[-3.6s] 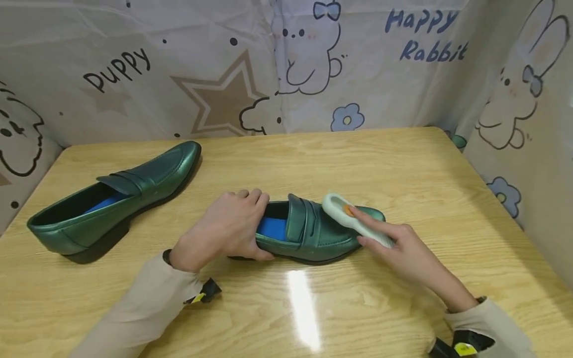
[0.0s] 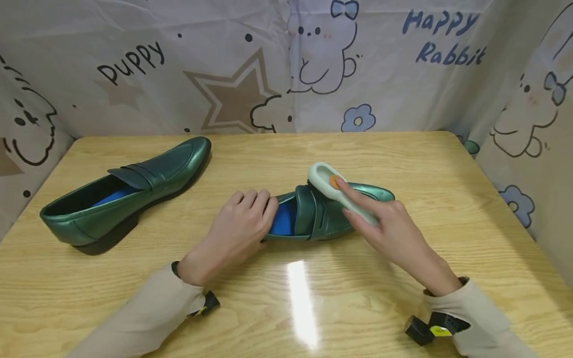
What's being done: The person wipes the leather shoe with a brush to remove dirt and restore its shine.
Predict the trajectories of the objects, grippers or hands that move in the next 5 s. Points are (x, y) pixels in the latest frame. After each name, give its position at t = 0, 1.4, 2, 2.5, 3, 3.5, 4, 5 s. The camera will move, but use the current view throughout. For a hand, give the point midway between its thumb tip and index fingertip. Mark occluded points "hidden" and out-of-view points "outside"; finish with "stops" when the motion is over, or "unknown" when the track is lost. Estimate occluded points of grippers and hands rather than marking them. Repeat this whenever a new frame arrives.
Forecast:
metallic green leather loafer: (313, 213) (317, 257) (317, 256) stops
pale green shoe brush with orange button: (341, 191) (332, 273) (306, 255) (327, 280) (309, 258) (301, 272) (286, 266) (256, 279)
left hand: (266, 218) (270, 249) (252, 256) (251, 255) (248, 250) (245, 253) stops
right hand: (336, 197) (326, 278) (301, 261) (323, 286) (306, 266) (299, 280) (281, 275) (255, 284)

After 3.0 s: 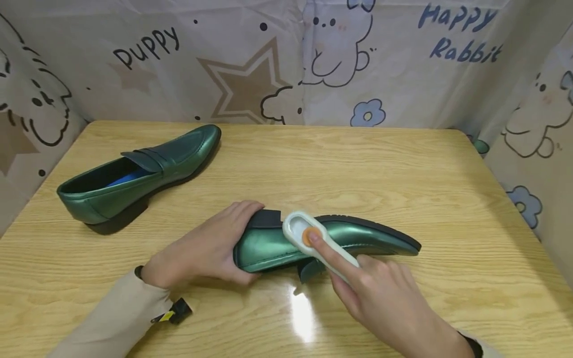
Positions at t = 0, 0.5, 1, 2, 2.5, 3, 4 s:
pale green shoe brush with orange button: (319, 247) (311, 259) (296, 253) (267, 264) (270, 281) (349, 235) (386, 247)
right hand: (315, 253) (308, 266) (291, 261) (265, 269) (271, 284) (340, 246) (375, 258)

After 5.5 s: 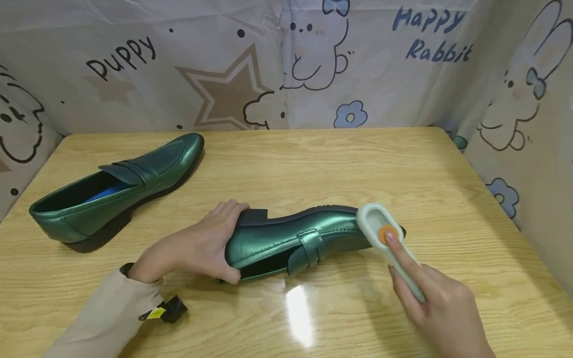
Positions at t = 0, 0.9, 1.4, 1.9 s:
pale green shoe brush with orange button: (393, 247) (387, 225) (424, 242) (426, 243)
right hand: (383, 253) (380, 234) (410, 247) (413, 248)

